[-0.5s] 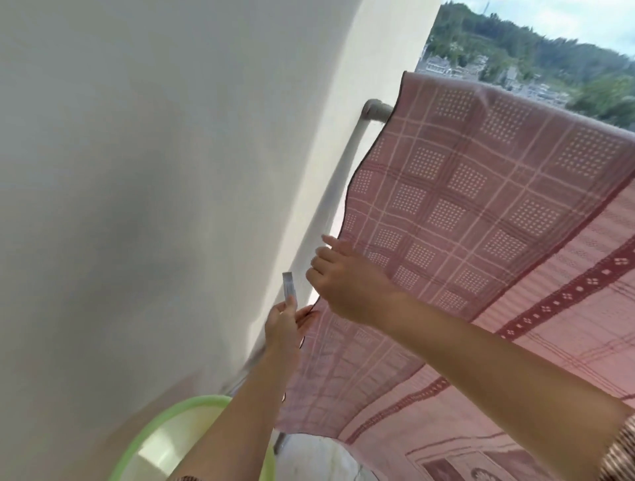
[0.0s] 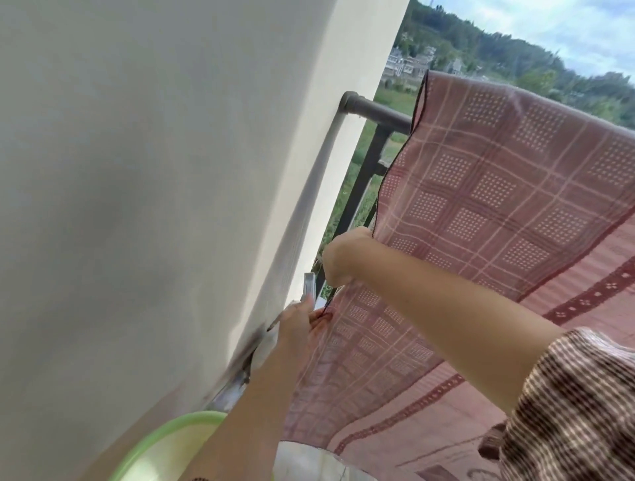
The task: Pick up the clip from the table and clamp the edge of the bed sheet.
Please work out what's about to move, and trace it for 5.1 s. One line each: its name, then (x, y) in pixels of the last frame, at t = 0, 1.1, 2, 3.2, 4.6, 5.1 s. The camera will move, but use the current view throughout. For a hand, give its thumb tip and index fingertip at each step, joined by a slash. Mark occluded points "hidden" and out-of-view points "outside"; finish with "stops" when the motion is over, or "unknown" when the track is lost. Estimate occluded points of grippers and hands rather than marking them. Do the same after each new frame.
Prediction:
silver metal clip: (310, 287) (347, 328) (351, 313) stops
left hand: (314, 294)/(317, 301) (337, 331)/(334, 321) (455, 414)/(472, 402) unknown
right hand: (334, 268)/(337, 264) (371, 287)/(373, 312) (508, 437)/(499, 413) unknown

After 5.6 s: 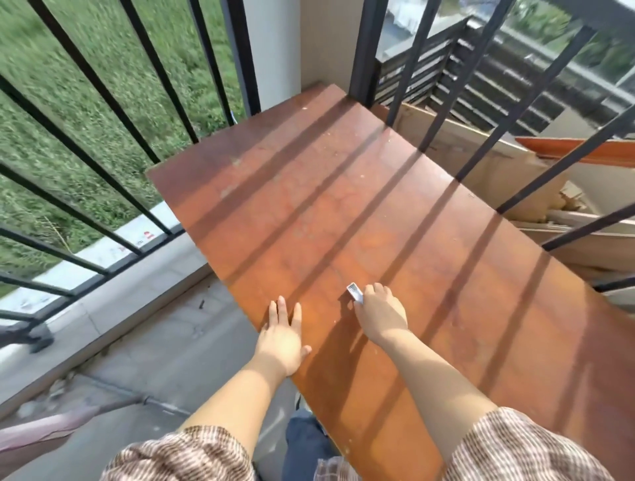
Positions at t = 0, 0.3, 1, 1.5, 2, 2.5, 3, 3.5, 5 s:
silver metal clip: (355, 293) (335, 300) outside hidden hidden hidden hidden hidden hidden
left hand: (307, 340)/(294, 299) (289, 338)/(284, 304) outside unknown
right hand: (357, 296)/(365, 295) (335, 307)/(347, 315) outside unknown

